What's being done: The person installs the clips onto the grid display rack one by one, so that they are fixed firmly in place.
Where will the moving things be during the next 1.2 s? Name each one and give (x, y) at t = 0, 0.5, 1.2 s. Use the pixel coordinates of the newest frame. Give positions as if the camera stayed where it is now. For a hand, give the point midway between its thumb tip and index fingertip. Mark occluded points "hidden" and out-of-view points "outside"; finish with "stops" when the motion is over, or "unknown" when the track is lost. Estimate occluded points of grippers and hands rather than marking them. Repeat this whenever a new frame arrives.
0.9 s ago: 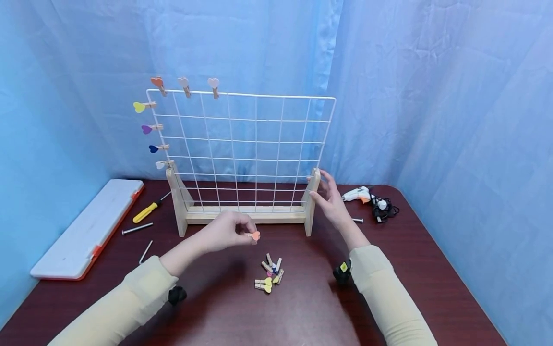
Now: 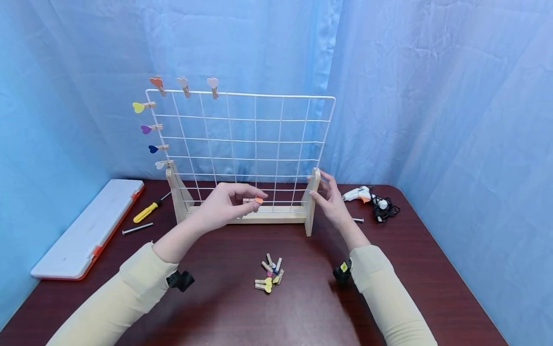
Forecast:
orange heart clip: (256, 201) (253, 210) (249, 223)
left hand: (268, 201) (261, 211) (261, 221)

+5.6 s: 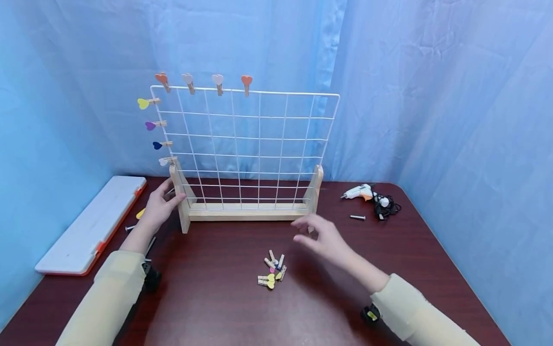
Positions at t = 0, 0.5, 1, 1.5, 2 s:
yellow heart clip: (267, 277) (267, 278) (268, 268) (285, 181) (290, 86)
right hand: (298, 230) (273, 274) (275, 266) (289, 178) (290, 82)

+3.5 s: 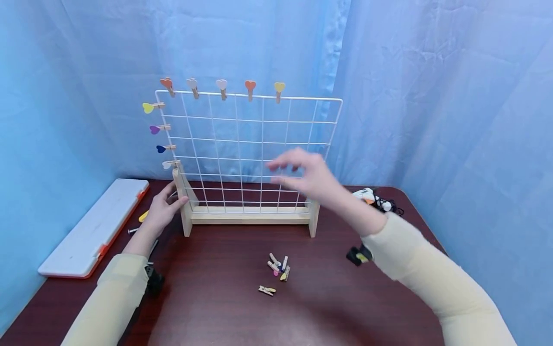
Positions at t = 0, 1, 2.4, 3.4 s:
yellow heart clip: (268, 290) (270, 297) (315, 104) (307, 91)
right hand: (274, 175) (272, 296) (320, 100) (306, 86)

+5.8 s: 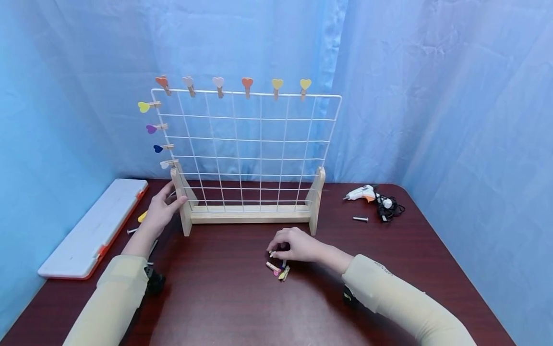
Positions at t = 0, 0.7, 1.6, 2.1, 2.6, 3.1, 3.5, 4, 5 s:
pale pink heart clip: (275, 253) (303, 183) (331, 88) stops
magenta heart clip: (274, 269) (274, 269) (274, 269) (274, 269) (274, 269) (274, 269) (273, 270) (283, 241) (347, 113)
right hand: (275, 252) (305, 180) (334, 84) (336, 82) (285, 201) (277, 269) (275, 272) (286, 238) (355, 114)

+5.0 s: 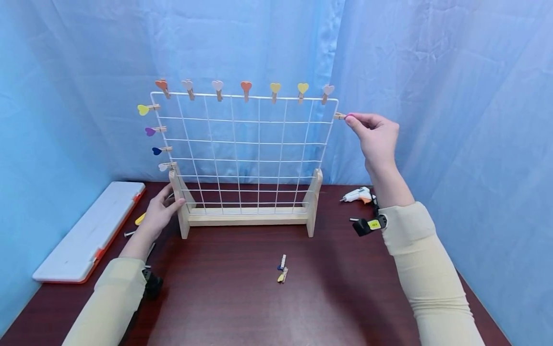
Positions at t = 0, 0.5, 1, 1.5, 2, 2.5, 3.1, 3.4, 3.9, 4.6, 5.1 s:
navy heart clip: (283, 263) (283, 263) (283, 263) (283, 263) (282, 262) (292, 240) (330, 171) (342, 147) (338, 138) stops
right hand: (352, 117) (349, 116) (321, 173) (286, 252) (283, 264) (291, 241) (335, 172) (350, 146) (346, 138) (348, 141) (295, 225)

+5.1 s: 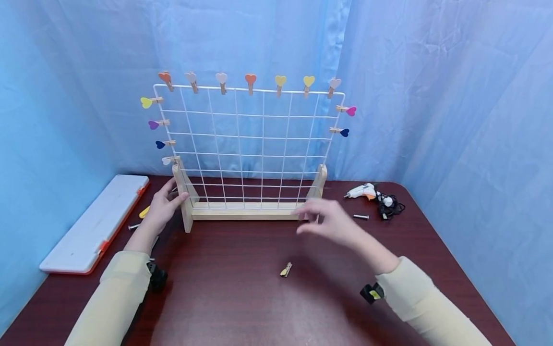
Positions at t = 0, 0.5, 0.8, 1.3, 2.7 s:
yellow heart clip: (286, 270) (286, 270) (283, 270) (295, 255) (337, 153)
right hand: (299, 221) (285, 271) (283, 271) (295, 255) (344, 152)

